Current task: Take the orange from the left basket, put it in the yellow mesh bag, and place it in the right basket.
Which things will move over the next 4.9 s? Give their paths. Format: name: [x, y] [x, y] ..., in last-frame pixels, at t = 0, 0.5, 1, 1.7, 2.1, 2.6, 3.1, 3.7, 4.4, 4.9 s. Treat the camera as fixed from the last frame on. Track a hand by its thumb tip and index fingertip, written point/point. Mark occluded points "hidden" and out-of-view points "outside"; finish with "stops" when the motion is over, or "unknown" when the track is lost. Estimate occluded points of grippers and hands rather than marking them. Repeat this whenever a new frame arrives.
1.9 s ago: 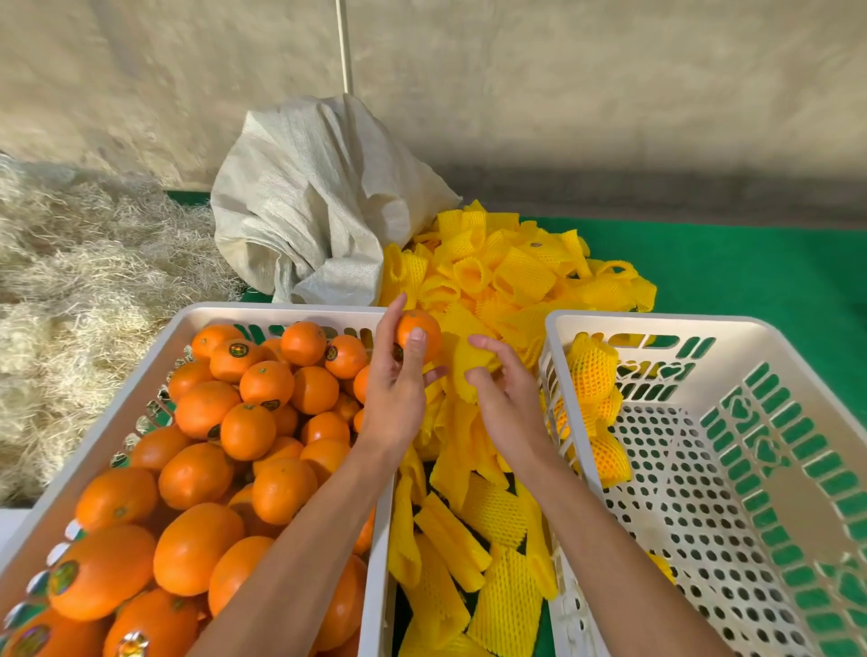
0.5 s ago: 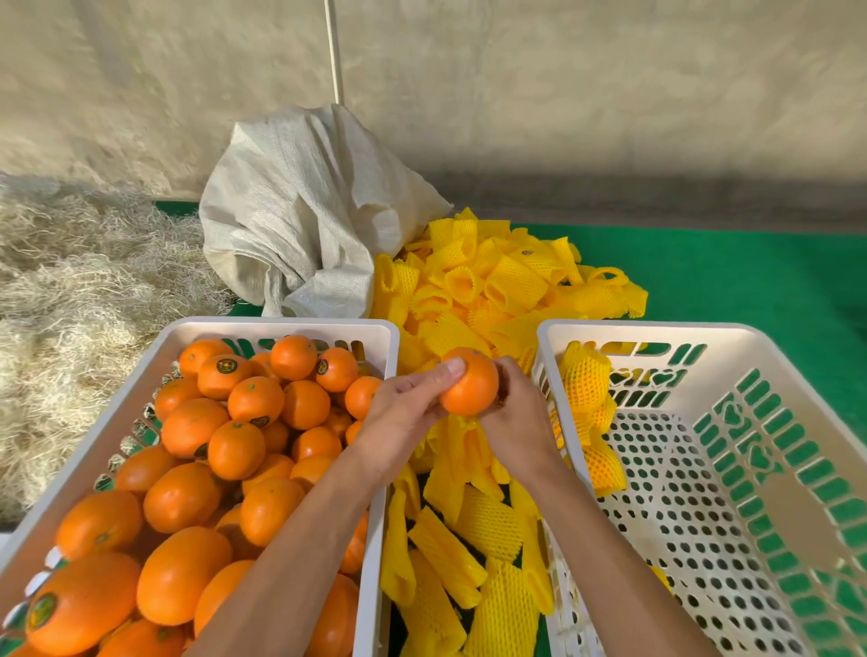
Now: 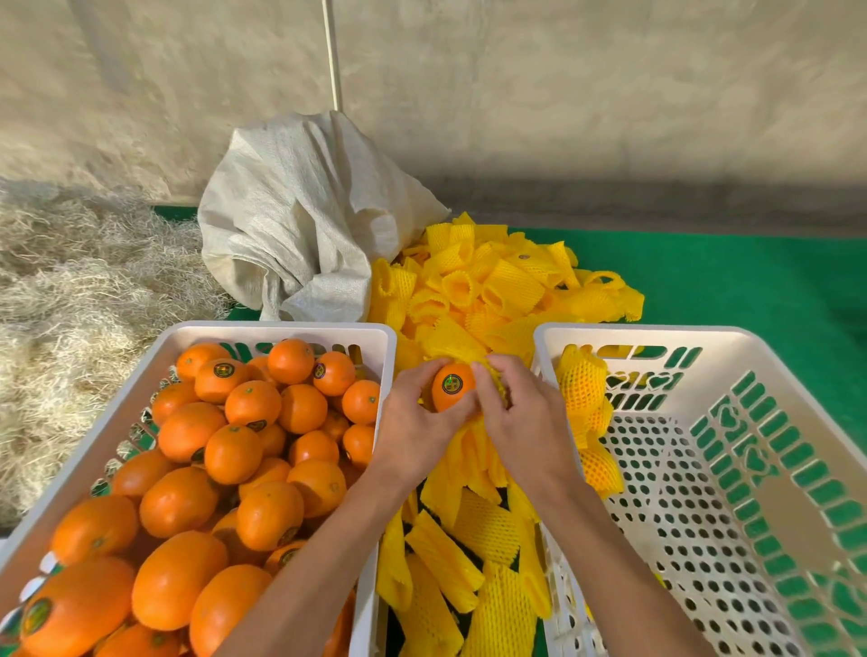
orange: [454, 387] [444, 392] [510, 352] [573, 366] stops
yellow foam mesh sleeve: [488, 383] [445, 391] [510, 349] [573, 363] stops
orange: [362, 401] [362, 401] [362, 401] [362, 401] [362, 401] [362, 401] [356, 390] [434, 363] [423, 366] [463, 379]
yellow foam mesh sleeve: hidden hidden hidden hidden hidden [472, 447] [459, 398] [464, 388] [486, 385] [495, 399]
left hand: [479, 389]/[456, 362] [466, 387]/[441, 365] [468, 393]/[450, 348] [447, 378]/[448, 366] [366, 391]/[384, 374] [368, 421]/[369, 374] [369, 391]/[346, 366] [439, 375]/[415, 327] [450, 382]/[402, 328] [465, 368]/[475, 364]
right hand: [480, 367]/[484, 360] [485, 366]/[491, 376] [506, 350]/[535, 331] [597, 370]/[599, 362] [542, 366]/[551, 359] [476, 472]/[468, 423] [472, 388]/[474, 380] [452, 400]/[463, 354] [501, 373]/[490, 383] [473, 394]/[481, 388]

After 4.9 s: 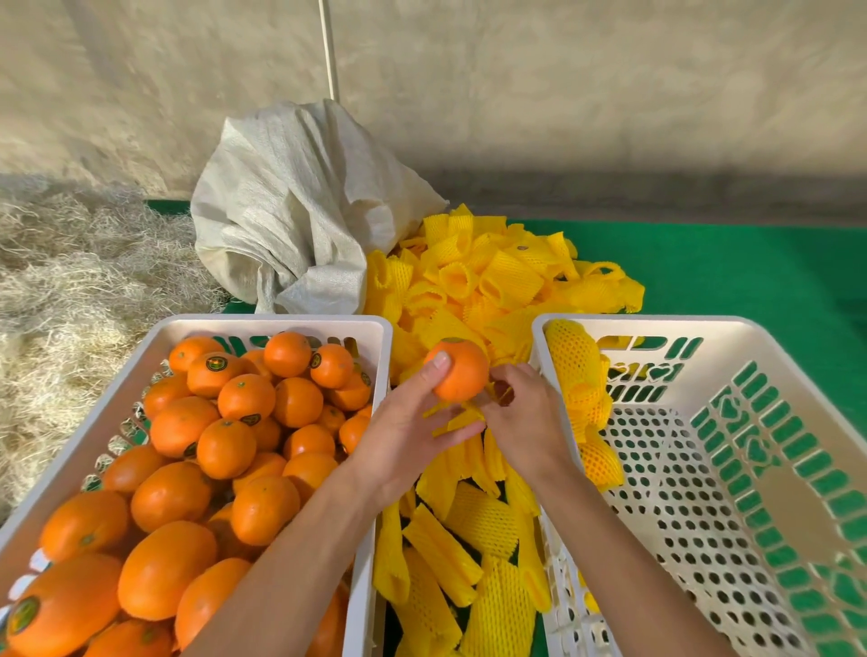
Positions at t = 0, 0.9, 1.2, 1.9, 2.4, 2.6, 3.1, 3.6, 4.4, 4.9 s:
orange: [458, 370] [430, 396] [434, 383] [443, 386] [543, 343] [613, 324] hidden hidden hidden hidden
yellow foam mesh sleeve: [493, 392] [447, 388] [437, 367] [445, 375] [542, 339] [611, 319] hidden hidden hidden hidden
orange: hidden hidden hidden hidden hidden hidden hidden hidden [335, 360] [430, 389]
yellow foam mesh sleeve: hidden hidden hidden hidden hidden hidden hidden [464, 442] [454, 432] [464, 408]
left hand: [460, 359]/[472, 355] [455, 385]/[453, 380] [433, 395]/[440, 368] [459, 391]/[428, 365] [504, 416]/[493, 356] [490, 408]/[480, 371] [424, 360]/[429, 351] [351, 448]/[353, 413] [363, 345]/[355, 343] [440, 366]/[438, 365]
right hand: [470, 386]/[478, 380] [453, 386]/[457, 380] [443, 404]/[461, 358] [468, 394]/[469, 383] [519, 341]/[573, 328] [581, 336]/[647, 315] [519, 363]/[557, 322] [485, 464]/[465, 428] [458, 416]/[462, 380] [470, 382]/[460, 357]

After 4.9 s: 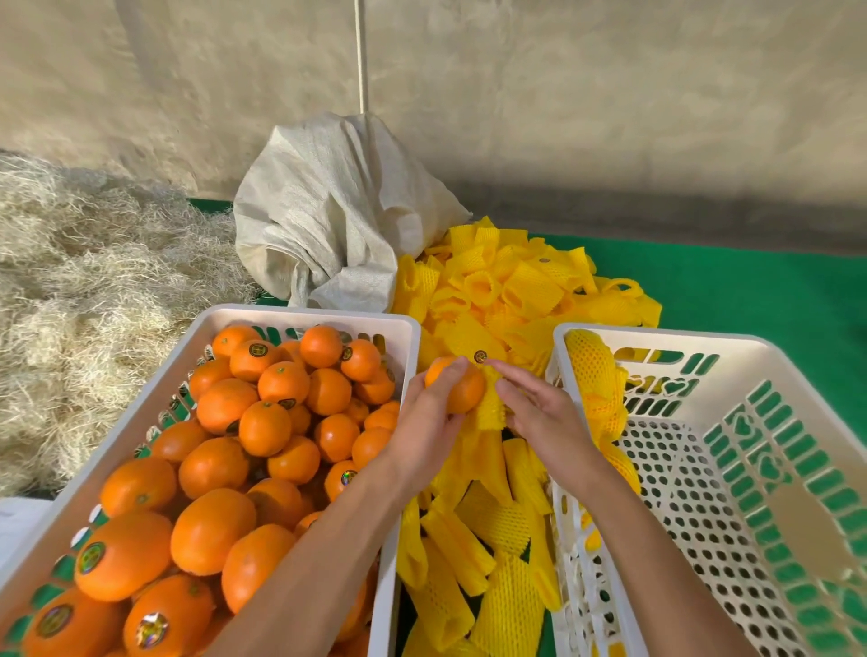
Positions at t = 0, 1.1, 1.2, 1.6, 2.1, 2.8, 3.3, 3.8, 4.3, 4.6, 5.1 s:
orange: [457, 385] [498, 393] [504, 398] [485, 380] [486, 397] [489, 385] [482, 371] [564, 348] [598, 357] hidden hidden
yellow foam mesh sleeve: [489, 404] [501, 434] [502, 442] [502, 409] [516, 380] [496, 369] [483, 366] [564, 344] [599, 352] hidden hidden
left hand: [468, 362]/[464, 363] [504, 366]/[506, 371] [503, 366]/[505, 373] [476, 359]/[489, 376] [502, 372]/[496, 390] [505, 385]/[479, 361] [493, 383]/[467, 355] [524, 412]/[511, 353] [504, 398]/[502, 371] [461, 372]/[464, 356] [392, 384]/[401, 375]
right hand: [497, 379]/[487, 356] [503, 411]/[510, 402] [498, 414]/[509, 394] [503, 389]/[499, 375] [515, 371]/[517, 368] [521, 372]/[513, 366] [498, 376]/[504, 371] [538, 356]/[598, 322] [581, 372]/[632, 342] [528, 389]/[542, 349] [504, 477]/[482, 449]

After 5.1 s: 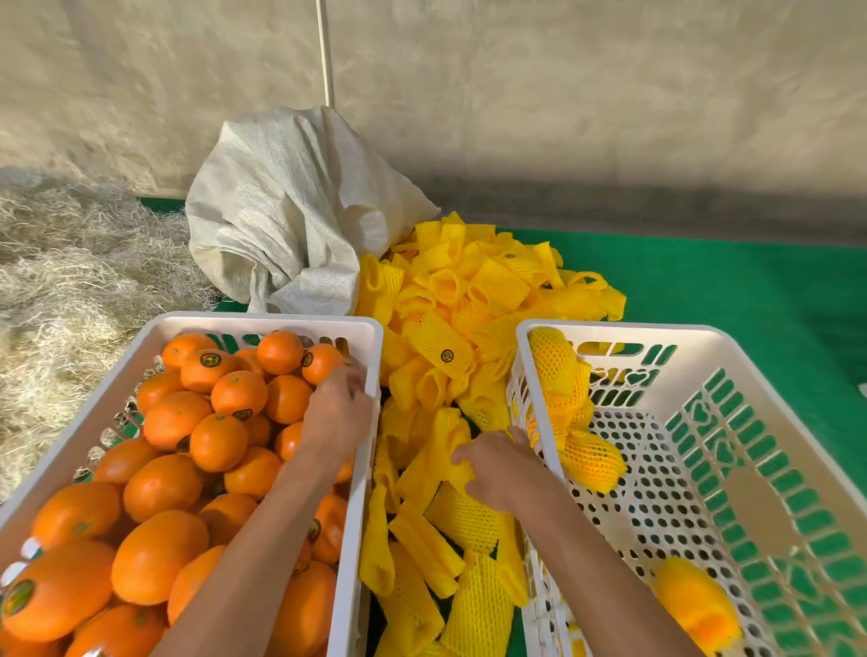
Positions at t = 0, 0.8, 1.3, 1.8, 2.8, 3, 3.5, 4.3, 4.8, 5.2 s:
orange: hidden [339, 395] [455, 379] [444, 386] [425, 390] [438, 399] [442, 404] [567, 354] hidden hidden
yellow foam mesh sleeve: hidden hidden [455, 425] [471, 422] [447, 380] [453, 382] [445, 387] [567, 348] hidden hidden
left hand: [354, 389]/[364, 378] [343, 412]/[339, 389] [450, 366]/[463, 373] [430, 364]/[449, 375] [454, 397]/[412, 354] [467, 408]/[437, 361] [470, 402]/[433, 373] [488, 424]/[474, 380] [374, 358]/[384, 351] [356, 434]/[358, 412]
right hand: [471, 477]/[450, 449] [464, 451]/[469, 458] [456, 395]/[467, 366] [476, 381]/[473, 367] [460, 406]/[471, 403] [453, 391]/[464, 363] [465, 386]/[467, 379] [534, 348]/[607, 323] [508, 384]/[522, 343] [443, 445]/[431, 425]

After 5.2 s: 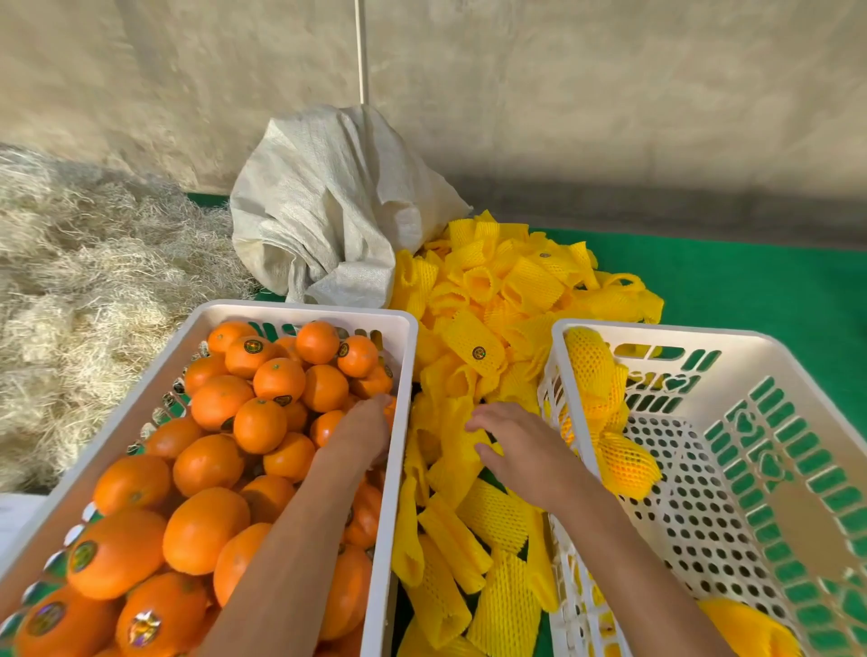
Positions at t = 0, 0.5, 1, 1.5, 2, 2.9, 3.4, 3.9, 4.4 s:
orange: hidden hidden [381, 386] [440, 336] [488, 378] [467, 390] [496, 393] [626, 357] hidden
yellow foam mesh sleeve: hidden hidden [485, 383] [502, 382] [508, 407] [479, 392] [500, 391] [626, 352] hidden
left hand: [388, 426]/[390, 404] [386, 415]/[385, 401] [389, 394]/[373, 372] [452, 336]/[442, 334] [479, 360]/[495, 377] [487, 390]/[475, 376] [515, 406]/[485, 355] [479, 379]/[475, 366] [381, 371]/[384, 358]
right hand: [475, 440]/[464, 420] [495, 494]/[471, 451] [504, 391]/[502, 392] [506, 379]/[522, 396] [511, 393]/[514, 392] [513, 378]/[507, 413] [507, 368]/[498, 355] [610, 340]/[654, 340] [518, 389]/[520, 395]

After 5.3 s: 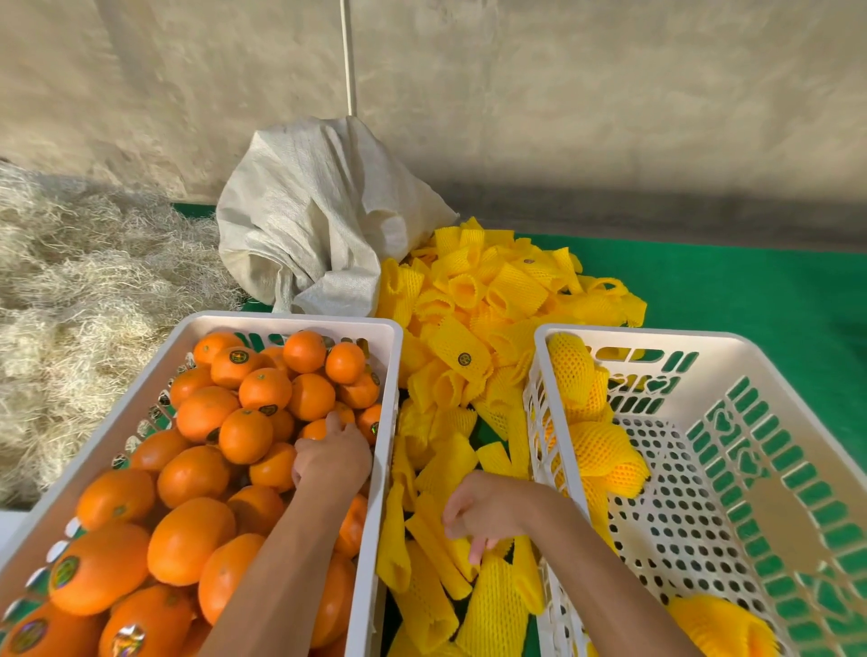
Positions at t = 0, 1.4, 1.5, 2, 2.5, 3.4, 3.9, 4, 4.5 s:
orange: [317, 436] [447, 359] [461, 364] [457, 378] [437, 398] [470, 380] [444, 476] [444, 476] hidden
yellow foam mesh sleeve: [461, 539] [481, 386] [495, 390] [496, 382] [447, 395] [464, 391] [447, 480] stops
left hand: [340, 455]/[341, 427] [461, 363]/[451, 351] [470, 363]/[474, 358] [479, 368]/[461, 374] [456, 409]/[439, 397] [468, 370]/[441, 388] [468, 391]/[453, 410] [460, 387]/[454, 405] [459, 390]/[455, 414]
right hand: [453, 530]/[448, 530] [496, 372]/[481, 378] [478, 387]/[479, 377] [496, 370]/[491, 376] [458, 394]/[463, 401] [494, 381]/[489, 357] [489, 390]/[483, 390] [490, 404]/[480, 395] [475, 540]/[470, 501]

